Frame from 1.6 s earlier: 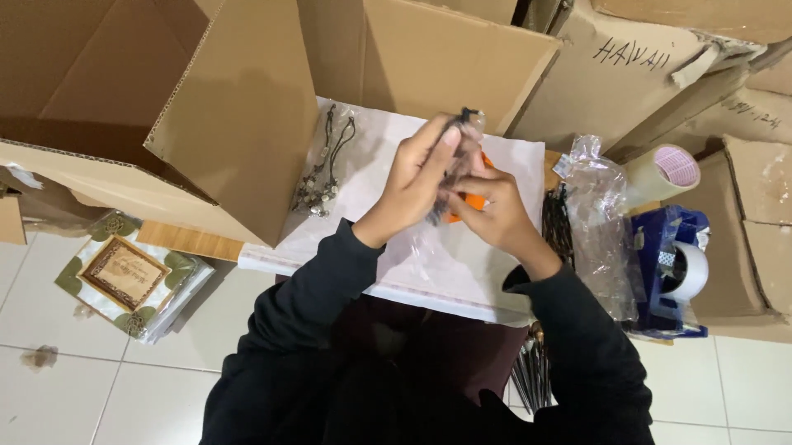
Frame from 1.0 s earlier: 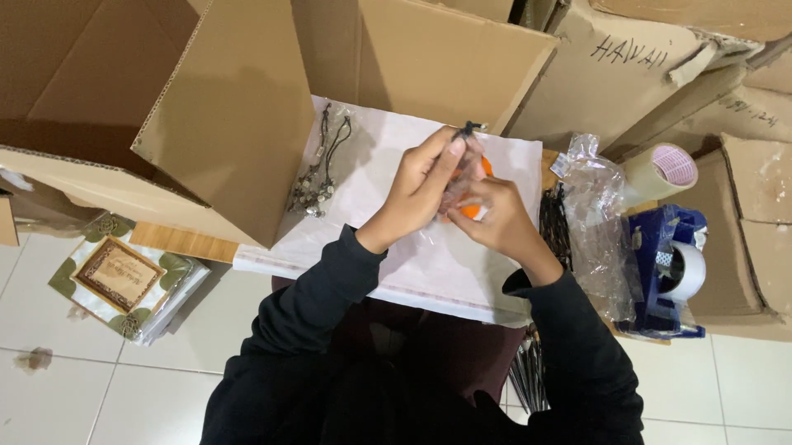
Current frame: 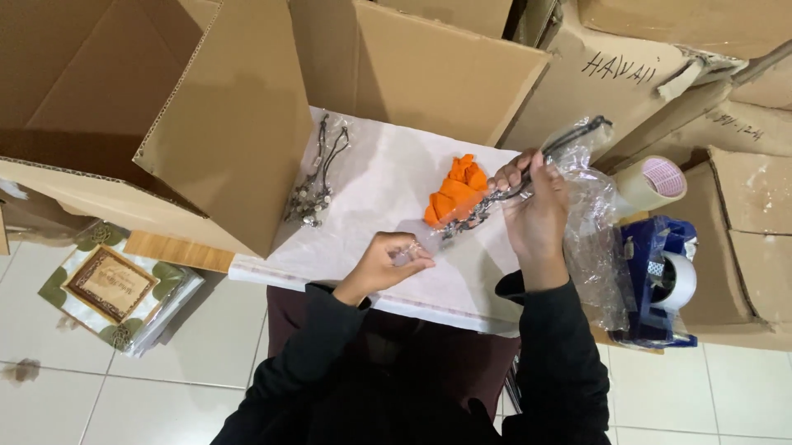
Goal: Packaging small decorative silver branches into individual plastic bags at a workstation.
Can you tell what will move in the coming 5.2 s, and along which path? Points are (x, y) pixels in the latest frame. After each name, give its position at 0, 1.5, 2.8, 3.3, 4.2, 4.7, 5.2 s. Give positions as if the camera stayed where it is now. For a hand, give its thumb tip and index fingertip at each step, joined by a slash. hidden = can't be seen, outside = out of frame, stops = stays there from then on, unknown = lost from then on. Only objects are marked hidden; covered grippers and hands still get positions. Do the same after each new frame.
silver branch in clear plastic bag: (514, 185) (502, 205) (421, 252) (415, 255) (400, 277) stops
left hand: (433, 265)/(429, 261) (408, 250)/(402, 223) (411, 279)/(411, 272) (409, 282)/(406, 279) (413, 248)/(415, 225) (416, 255)/(416, 230) (413, 252)/(411, 233)
right hand: (542, 156)/(521, 166) (553, 176)/(533, 187) (436, 203)/(439, 185) (449, 197)/(437, 191) (428, 232)/(408, 218) (436, 230)/(428, 217) (431, 236)/(433, 237)

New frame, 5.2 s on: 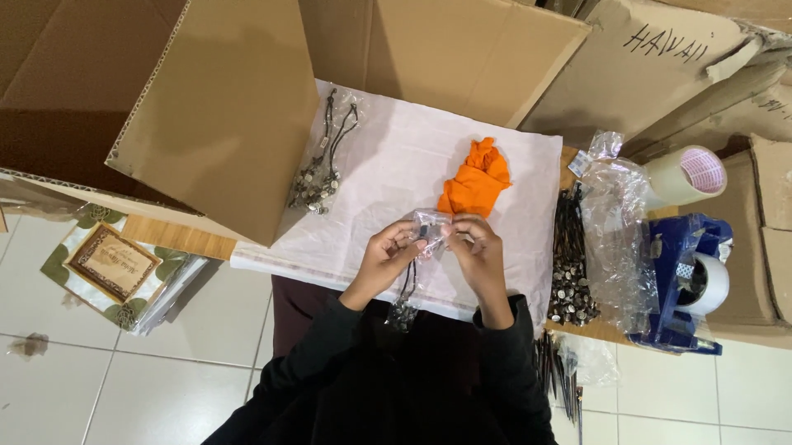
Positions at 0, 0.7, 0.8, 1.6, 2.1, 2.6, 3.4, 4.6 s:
silver branch in clear plastic bag: (411, 272) (410, 273) (410, 274) (403, 256) (369, 182) (347, 163) (348, 164) (355, 170)
left hand: (425, 246)/(424, 225) (412, 233)/(404, 205) (419, 230)/(422, 208) (401, 212)/(392, 184) (375, 132)/(393, 105) (364, 114)/(375, 85) (363, 121)/(370, 92) (369, 128)/(390, 88)
right hand: (445, 229)/(447, 230) (435, 243)/(433, 234) (435, 242)/(432, 231) (412, 239)/(430, 204) (398, 261)/(395, 238) (401, 258)/(396, 243) stops

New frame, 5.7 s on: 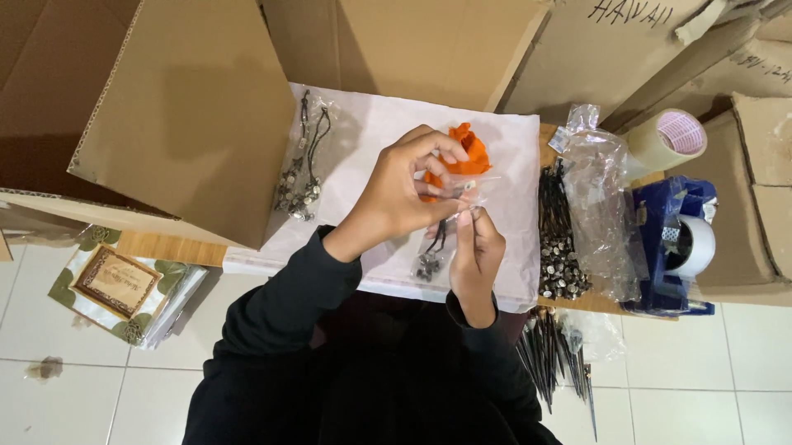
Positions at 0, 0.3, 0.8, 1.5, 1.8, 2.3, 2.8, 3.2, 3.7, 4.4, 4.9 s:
silver branch in clear plastic bag: (444, 230) (447, 233) (444, 251) (439, 251) (436, 255) (434, 254) (426, 233) stops
left hand: (461, 206)/(465, 154) (463, 214)/(464, 166) (450, 226)/(454, 194) (424, 224)/(449, 222) (425, 241)/(443, 226) (422, 247)/(432, 226) (405, 231)/(404, 209) (380, 229)/(376, 211) (385, 227)/(384, 207) (396, 232)/(375, 199) (388, 229)/(341, 191)
right hand: (470, 219)/(455, 235) (469, 222)/(458, 246) (458, 238)/(439, 265) (457, 241)/(451, 266) (458, 242)/(445, 268) (450, 241)/(437, 253) (441, 218)/(451, 227) (434, 235)/(435, 211) (398, 254)/(409, 218) (383, 277)/(404, 221) (383, 277)/(404, 220)

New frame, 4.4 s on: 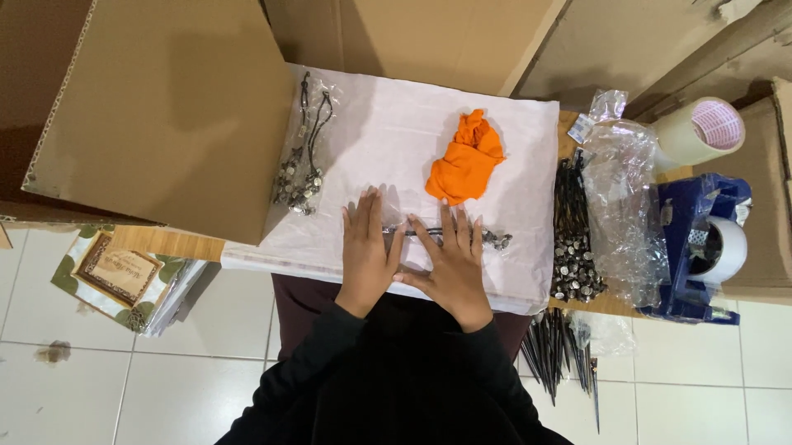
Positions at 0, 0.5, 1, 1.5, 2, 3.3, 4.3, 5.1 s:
left hand: (404, 230)/(381, 194) (395, 226)/(345, 186) (372, 231)/(340, 184) (374, 234)/(365, 184) (373, 231)/(365, 182) (375, 220)/(334, 178) (365, 232)/(333, 192) (392, 244)/(395, 236)
right hand: (388, 277)/(411, 217) (389, 277)/(412, 216) (388, 275)/(412, 216) (381, 274)/(415, 212) (404, 277)/(438, 216) (375, 284)/(413, 218) (350, 299)/(370, 226) (406, 223)/(404, 221)

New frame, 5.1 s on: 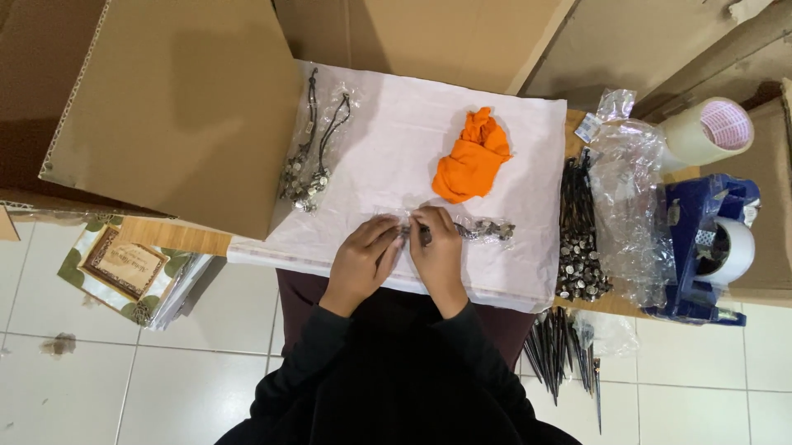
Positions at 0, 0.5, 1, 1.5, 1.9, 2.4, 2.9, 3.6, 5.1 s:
left hand: (400, 239)/(403, 232) (400, 235)/(409, 223) (386, 243)/(393, 234) (385, 231)/(389, 222) (401, 222)/(406, 212) (408, 222)/(412, 212) stops
right hand: (413, 219)/(412, 217) (414, 218)/(421, 218) (709, 309)/(701, 305) (708, 266)/(696, 265) (730, 277)/(719, 293) (744, 307)/(730, 319) (740, 325)/(737, 325) (735, 322)/(729, 338) (751, 320)/(737, 343)

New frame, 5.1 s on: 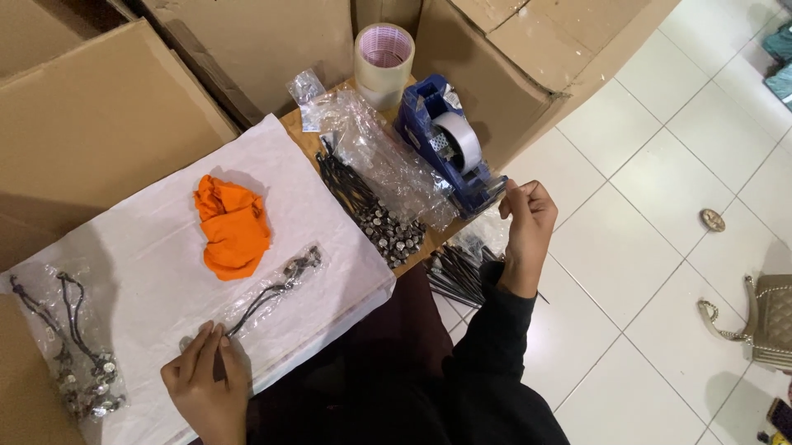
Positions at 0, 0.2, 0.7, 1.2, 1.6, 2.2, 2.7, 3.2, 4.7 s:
right hand: (511, 182)/(516, 207) (511, 185)/(519, 212) (507, 190)/(509, 212) (507, 191)/(510, 211) (509, 192)/(510, 212) (505, 197)/(504, 208) (507, 204)/(495, 207) (517, 222)/(502, 216) (504, 191)/(507, 193)

